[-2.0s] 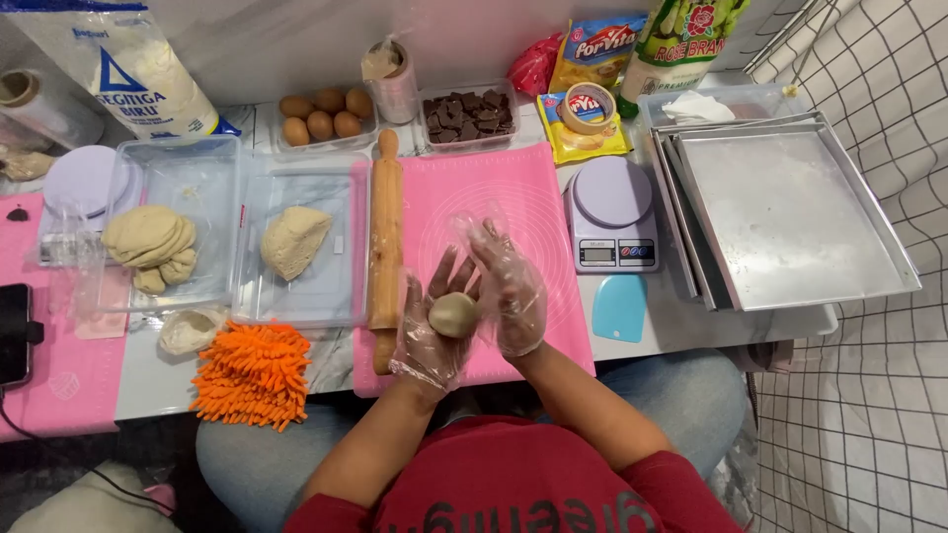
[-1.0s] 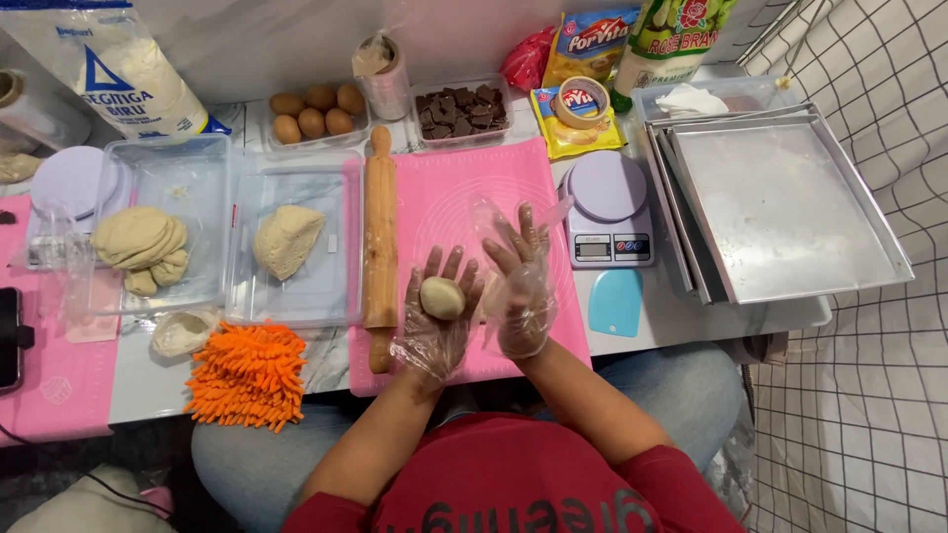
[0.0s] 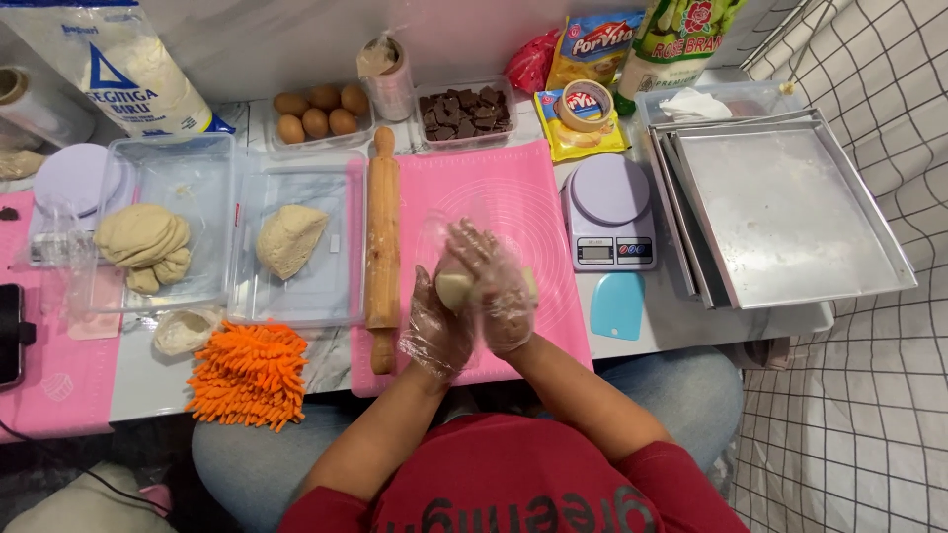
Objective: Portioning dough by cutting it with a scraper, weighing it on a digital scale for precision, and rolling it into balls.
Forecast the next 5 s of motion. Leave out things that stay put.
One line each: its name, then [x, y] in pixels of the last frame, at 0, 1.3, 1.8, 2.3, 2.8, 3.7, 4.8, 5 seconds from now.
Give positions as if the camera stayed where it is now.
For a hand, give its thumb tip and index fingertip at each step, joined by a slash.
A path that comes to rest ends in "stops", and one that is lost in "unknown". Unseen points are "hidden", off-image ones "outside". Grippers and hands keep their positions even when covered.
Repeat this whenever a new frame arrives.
round dough ball: [455, 286] [440, 307] [448, 308] [487, 337] [490, 344] [461, 314] [604, 210] [629, 192]
left hand: [415, 269]/[453, 241] [403, 279]/[436, 268] [414, 278]/[448, 269] [517, 338]/[514, 306] [519, 337]/[513, 336] [407, 289]/[446, 249] [378, 290]/[398, 251] [515, 340]/[492, 283]
right hand: [501, 263]/[459, 226] [600, 265]/[624, 244] [588, 247]/[622, 251] [519, 276]/[543, 234] [510, 268]/[522, 238] [446, 348]/[449, 300] [597, 187]/[637, 156] [532, 259]/[560, 213]

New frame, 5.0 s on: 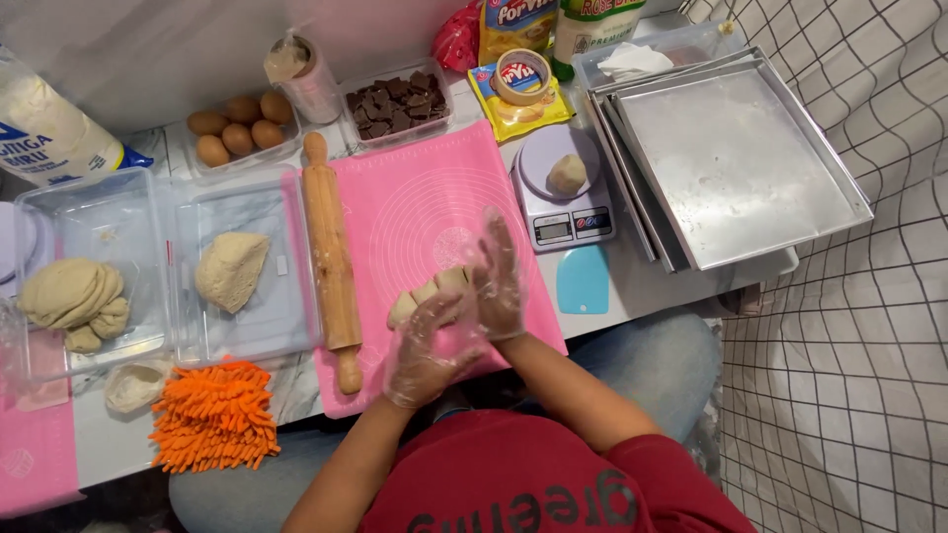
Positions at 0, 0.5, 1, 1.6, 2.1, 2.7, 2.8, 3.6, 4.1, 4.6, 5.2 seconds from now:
round dough ball: [567, 175] [567, 175] [567, 175] [567, 175] [564, 175] [477, 230] [467, 246] stops
blue plastic dough scraper: [582, 280] [582, 280] [582, 280] [582, 280] [582, 280] [582, 280] [582, 280] [576, 275] [579, 286] [577, 290] [501, 271]
left hand: [478, 345]/[446, 290] [479, 357]/[472, 354] [382, 294]/[389, 266] [383, 278]/[357, 251] [413, 306]/[406, 280] [446, 282]/[441, 261] [454, 276]/[449, 254] [478, 257]/[471, 224] [479, 257]/[471, 228] stops
right hand: [478, 262]/[502, 208] [493, 250]/[471, 221] [426, 363]/[431, 314] [428, 337]/[429, 321] [551, 164]/[554, 156] [475, 246]/[463, 201] [459, 256]/[448, 212] [562, 289]/[597, 253] [568, 322]/[587, 272] [602, 328]/[584, 307] [524, 255]/[520, 261]

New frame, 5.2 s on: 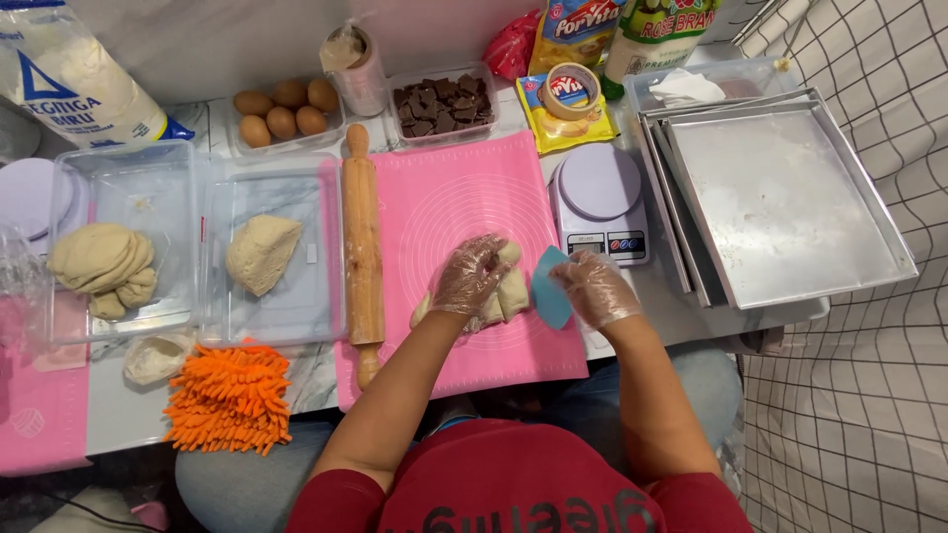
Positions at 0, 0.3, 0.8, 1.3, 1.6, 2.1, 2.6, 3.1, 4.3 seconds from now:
round dough ball: [505, 255] [506, 253] [507, 253] [505, 251] [503, 248] [498, 252] [502, 251] [499, 253] [538, 236]
blue plastic dough scraper: [551, 289] [570, 292] [577, 275] [526, 235] [515, 224] [510, 214] [552, 291] [564, 303] [564, 303]
left hand: [506, 267]/[504, 243] [507, 268]/[505, 244] [507, 266]/[505, 242] [505, 263]/[507, 240] [502, 265]/[503, 247] [498, 265]/[500, 249] [502, 258]/[498, 243] [493, 247]/[494, 223] [502, 260]/[506, 225]
right hand: [560, 270]/[554, 276] [583, 299]/[579, 280] [579, 285]/[588, 284] [529, 251]/[534, 220] [523, 241]/[523, 210] [511, 243]/[516, 198] [554, 292]/[565, 259] [491, 274]/[495, 224] [547, 226]/[538, 222]

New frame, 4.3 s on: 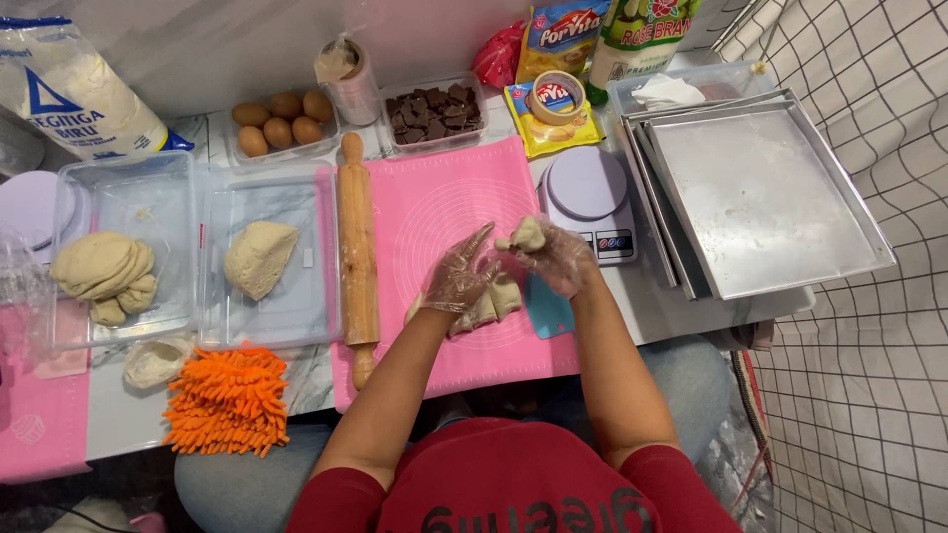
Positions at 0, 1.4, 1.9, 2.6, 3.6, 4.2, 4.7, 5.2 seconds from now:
round dough ball: [527, 235] [591, 183] [591, 183] [583, 185] [494, 245] stops
blue plastic dough scraper: [548, 306] [548, 306] [548, 306] [548, 306] [549, 297] [515, 235] [494, 213] [500, 239]
left hand: [494, 261]/[497, 226] [490, 254]/[491, 252] [490, 255]/[491, 252] [476, 254]/[476, 224] [489, 261]/[490, 236] [487, 260]/[491, 243] stops
right hand: [536, 226]/[528, 223] [663, 266]/[662, 262] [645, 254]/[648, 250] [571, 192]/[580, 170] [546, 313]/[573, 274] [522, 238]/[522, 219] [498, 216]/[497, 199] [509, 257]/[507, 228]

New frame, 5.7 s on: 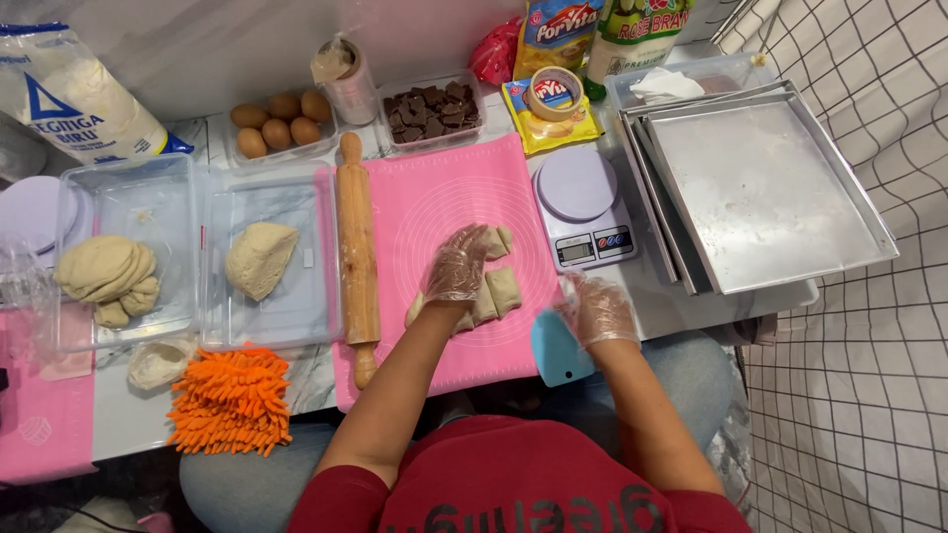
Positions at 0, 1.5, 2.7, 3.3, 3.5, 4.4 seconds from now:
round dough ball: [492, 243] [526, 220] [581, 188] stops
small dough scrap: [505, 237] [505, 237] [505, 237] [505, 237] [505, 237] [464, 243]
left hand: [481, 248]/[486, 227] [491, 258]/[488, 233] [492, 253]/[482, 226] [491, 253]/[481, 227] [491, 254]/[481, 226] [402, 224]/[416, 207]
right hand: [554, 301]/[564, 271] [536, 213]/[534, 193] [697, 240]/[759, 235] [690, 235]/[751, 230] [643, 220]/[684, 200] [469, 270]/[456, 250]

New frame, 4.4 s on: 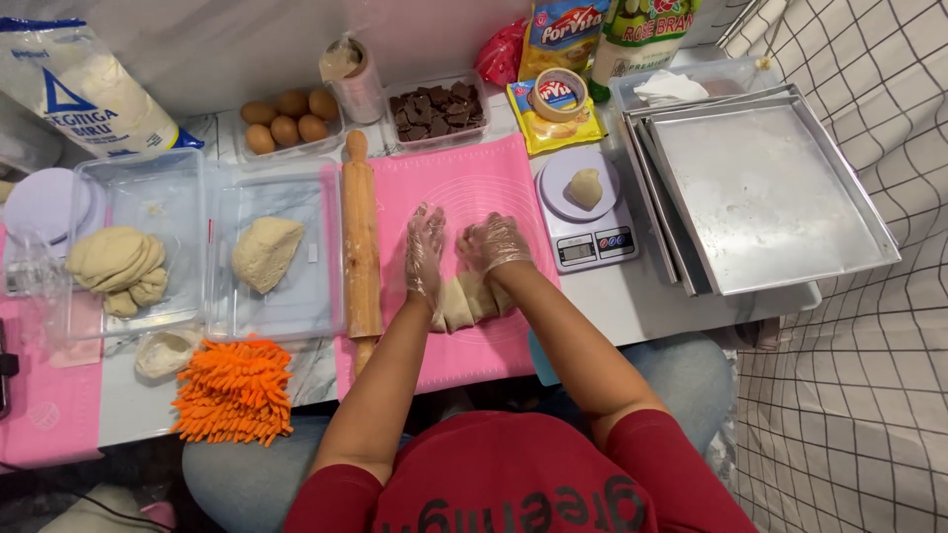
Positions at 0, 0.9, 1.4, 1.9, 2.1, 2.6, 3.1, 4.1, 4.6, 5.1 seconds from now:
small dough scrap: [468, 240] [490, 340] [484, 340] [480, 336] [478, 336] [336, 273] hidden hidden hidden hidden
left hand: [407, 219]/[421, 204] [447, 295]/[430, 262] [464, 326]/[457, 297] [478, 345]/[479, 320] [479, 349]/[481, 316] [343, 271]/[317, 260] [270, 247]/[251, 231] [507, 355]/[521, 334] [532, 359]/[521, 345] [523, 382]/[522, 373]
right hand: [472, 267]/[460, 248] [480, 349]/[488, 339] [476, 340]/[475, 341] [479, 357]/[475, 346] [476, 342]/[481, 319] [493, 320]/[514, 288] [543, 296]/[562, 275] [570, 267]/[555, 237] [613, 277]/[582, 225] [612, 257]/[587, 213]

